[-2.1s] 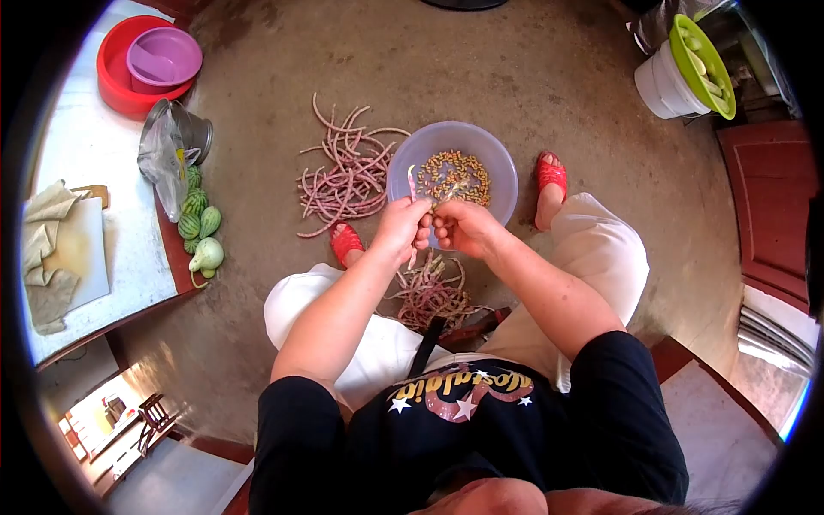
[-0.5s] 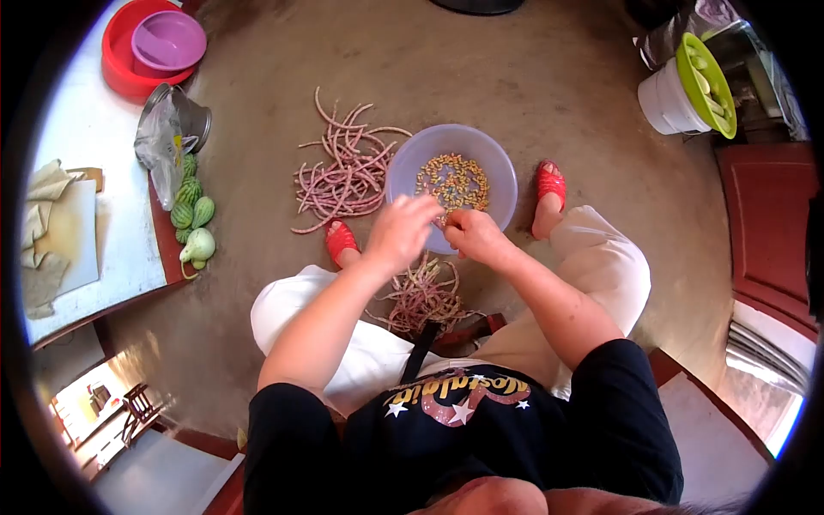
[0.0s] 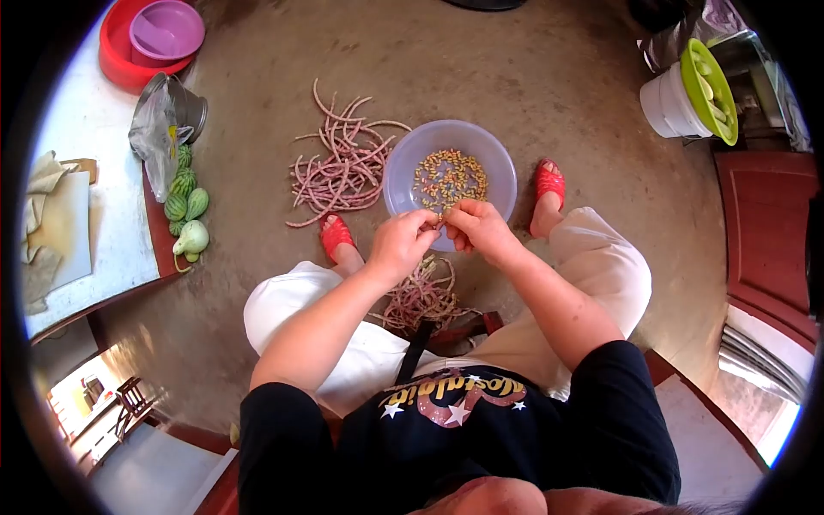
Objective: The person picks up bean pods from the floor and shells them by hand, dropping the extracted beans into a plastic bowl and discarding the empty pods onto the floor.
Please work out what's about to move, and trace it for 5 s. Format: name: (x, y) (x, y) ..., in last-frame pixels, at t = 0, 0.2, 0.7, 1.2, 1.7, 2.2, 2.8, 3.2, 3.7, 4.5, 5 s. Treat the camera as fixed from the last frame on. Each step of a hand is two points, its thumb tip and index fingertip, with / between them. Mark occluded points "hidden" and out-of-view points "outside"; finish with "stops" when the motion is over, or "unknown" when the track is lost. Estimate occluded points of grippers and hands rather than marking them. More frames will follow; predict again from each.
pink bean pod: (439, 225) (435, 230) (434, 245) (430, 259) (435, 248) (432, 244) (446, 230) (444, 225) (451, 219) (445, 212) (450, 203)
left hand: (434, 233)/(434, 222) (432, 234)/(431, 226) (430, 250)/(428, 244) (431, 240)/(434, 238) (438, 225)/(436, 224) (440, 214)/(442, 222) (443, 219)/(445, 211) (438, 202)/(442, 196) (443, 225)/(442, 221) (442, 205)/(447, 206) (446, 208)/(449, 204)
right hand: (450, 216)/(447, 225) (441, 219)/(444, 229) (437, 243)/(442, 248) (441, 236)/(445, 240) (446, 231)/(450, 235) (453, 224)/(458, 223) (451, 227)/(456, 229) (458, 217)/(460, 220) (457, 216)/(459, 222) (457, 207)/(457, 207) (457, 200)/(459, 201)

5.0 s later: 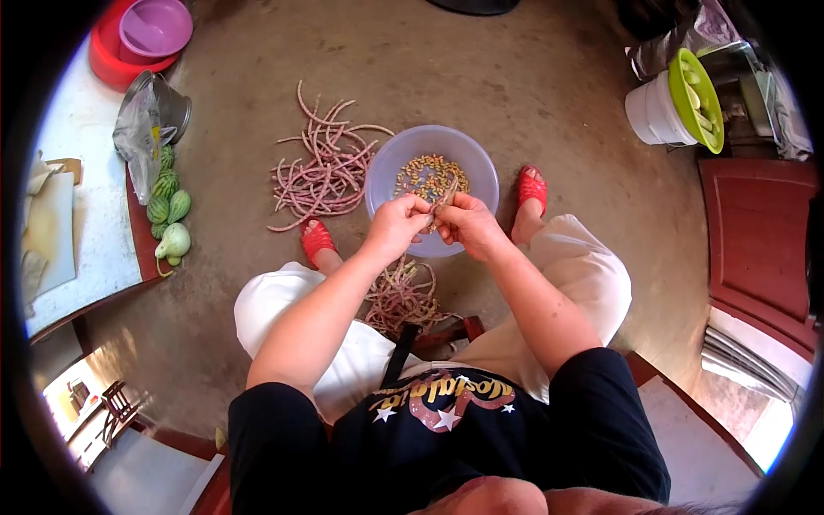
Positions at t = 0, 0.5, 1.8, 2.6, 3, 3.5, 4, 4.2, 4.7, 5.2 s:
left hand: (428, 218)/(431, 214) (425, 212)/(428, 212) (427, 219)/(425, 213) (423, 225)/(421, 222) (419, 213)/(422, 212) (418, 217)/(418, 211) (414, 203)/(419, 213) (421, 206)/(421, 218) (417, 204)/(418, 218) (424, 208)/(420, 217)

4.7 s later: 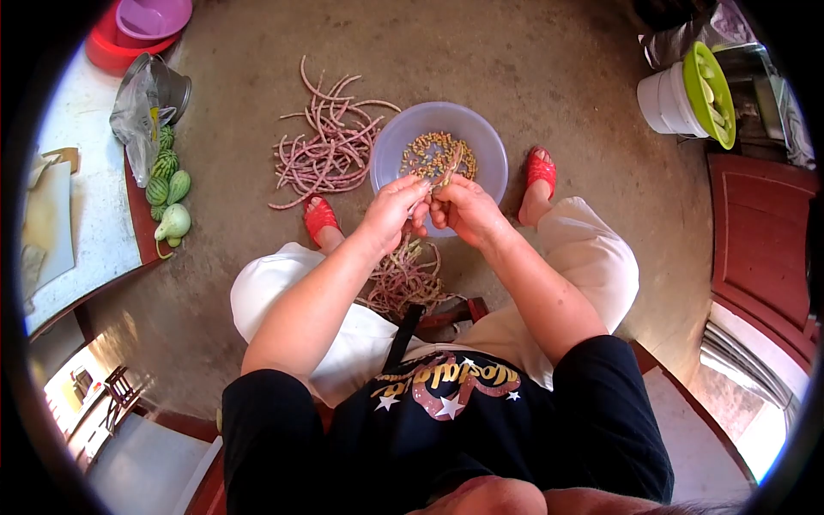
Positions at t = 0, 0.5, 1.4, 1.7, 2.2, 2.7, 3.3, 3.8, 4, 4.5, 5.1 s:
pink bean pod: (435, 188) (438, 186) (434, 182) (421, 188) (399, 162) (435, 195) (406, 166) (404, 178) (414, 187) (409, 190) (432, 189)
left hand: (426, 182)/(426, 196) (433, 186)/(429, 196) (418, 173)/(423, 182) (405, 170)/(413, 179) (395, 150)/(402, 154) (438, 183)/(434, 193) (408, 174)/(408, 163) (402, 179)/(405, 171) (408, 198)/(409, 185) (403, 198)/(404, 192) (423, 187)/(424, 182)
right hand: (438, 191)/(438, 192) (443, 187)/(441, 187) (440, 181)/(436, 184) (431, 194)/(423, 193) (446, 206)/(435, 208) (443, 198)/(441, 218) (428, 240)/(436, 244) (434, 197)/(436, 185) (418, 187)/(420, 193) (411, 193)/(414, 200) (442, 191)/(444, 192)

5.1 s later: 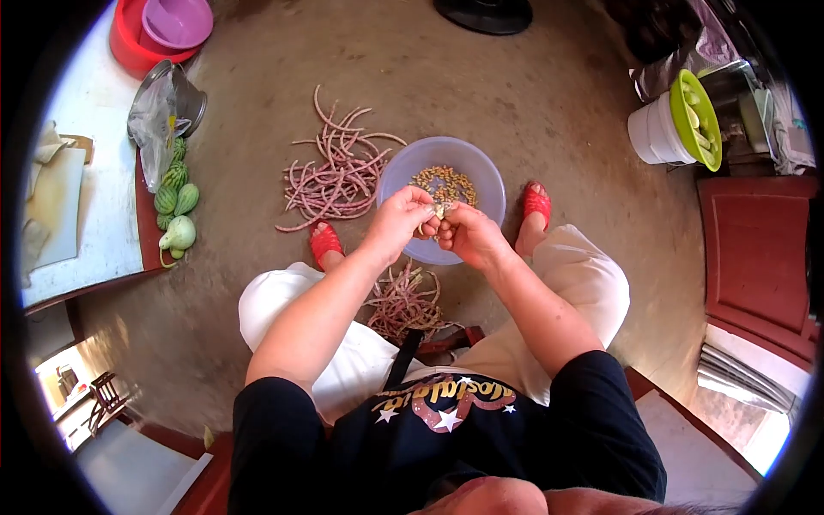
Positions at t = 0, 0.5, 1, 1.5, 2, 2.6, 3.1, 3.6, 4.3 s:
left hand: (431, 209)/(431, 205) (435, 210)/(437, 211) (430, 209)/(432, 212) (424, 199)/(428, 203) (433, 216)/(435, 214) (427, 210)/(433, 210) (433, 212)/(439, 213) (435, 218)/(439, 212) (426, 230)/(419, 229)
right hand: (448, 214)/(450, 214) (452, 212)/(455, 215) (443, 223)/(446, 224) (452, 224)/(453, 227) (443, 216)/(444, 212) (438, 220)/(432, 223) (439, 223)/(439, 231) (447, 224)/(450, 231) (425, 298)/(424, 292)

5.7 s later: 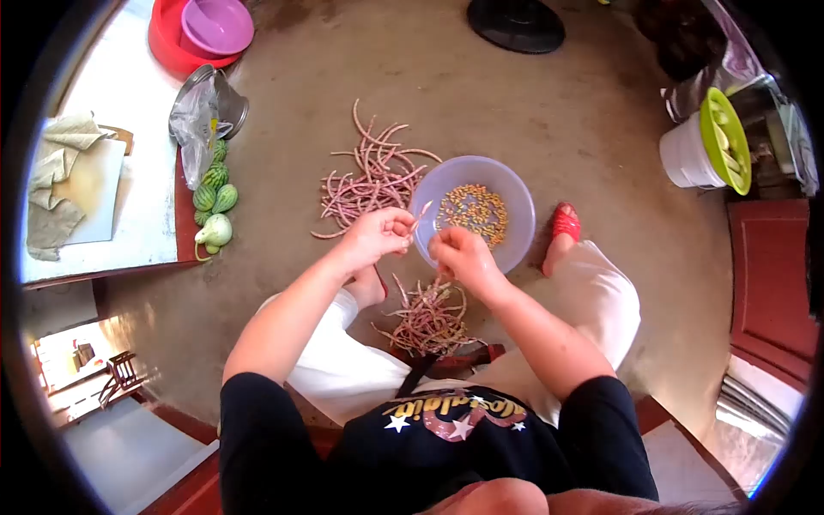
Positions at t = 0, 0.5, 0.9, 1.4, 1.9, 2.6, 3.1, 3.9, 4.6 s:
short pink bean pod: (420, 218) (454, 223) (451, 191) (455, 190) (455, 198) (447, 211) (450, 205) (456, 213) hidden
left hand: (408, 242)/(413, 226) (435, 240)/(445, 222) (450, 198)/(452, 193) (449, 196)/(450, 190) (451, 207)/(451, 201) (453, 193)/(458, 188) (451, 190)/(450, 188) (450, 194)/(447, 195) (453, 225)/(458, 213)
right hand: (433, 252)/(436, 252) (468, 219)/(467, 231) (462, 192)/(461, 218) (461, 193)/(462, 197) (462, 204)/(463, 205) (468, 198)/(469, 203) (478, 201)/(477, 203) (480, 242)/(484, 237) (473, 260)/(478, 261)

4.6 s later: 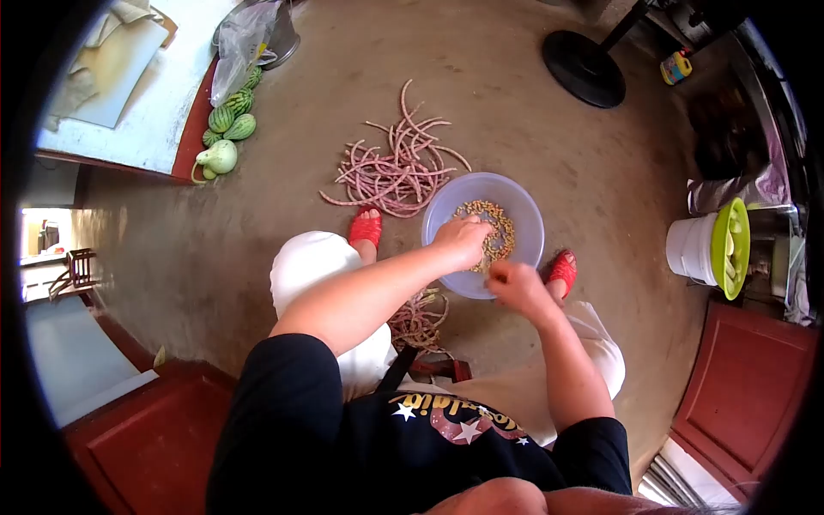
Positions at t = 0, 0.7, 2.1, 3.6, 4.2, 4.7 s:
long pink bean pod: hidden (416, 160) (508, 267) (514, 259) (507, 282) (509, 243)
left hand: (479, 239)/(488, 230) (426, 163)/(426, 163) (471, 201)/(471, 165) (528, 223)/(529, 218) (543, 222)/(545, 220) (526, 202)/(531, 201)
right hand: (491, 281)/(494, 282) (456, 311)/(460, 305) (502, 238)/(498, 247) (543, 227)/(542, 228) (556, 229)/(553, 229) (548, 230)/(548, 230)

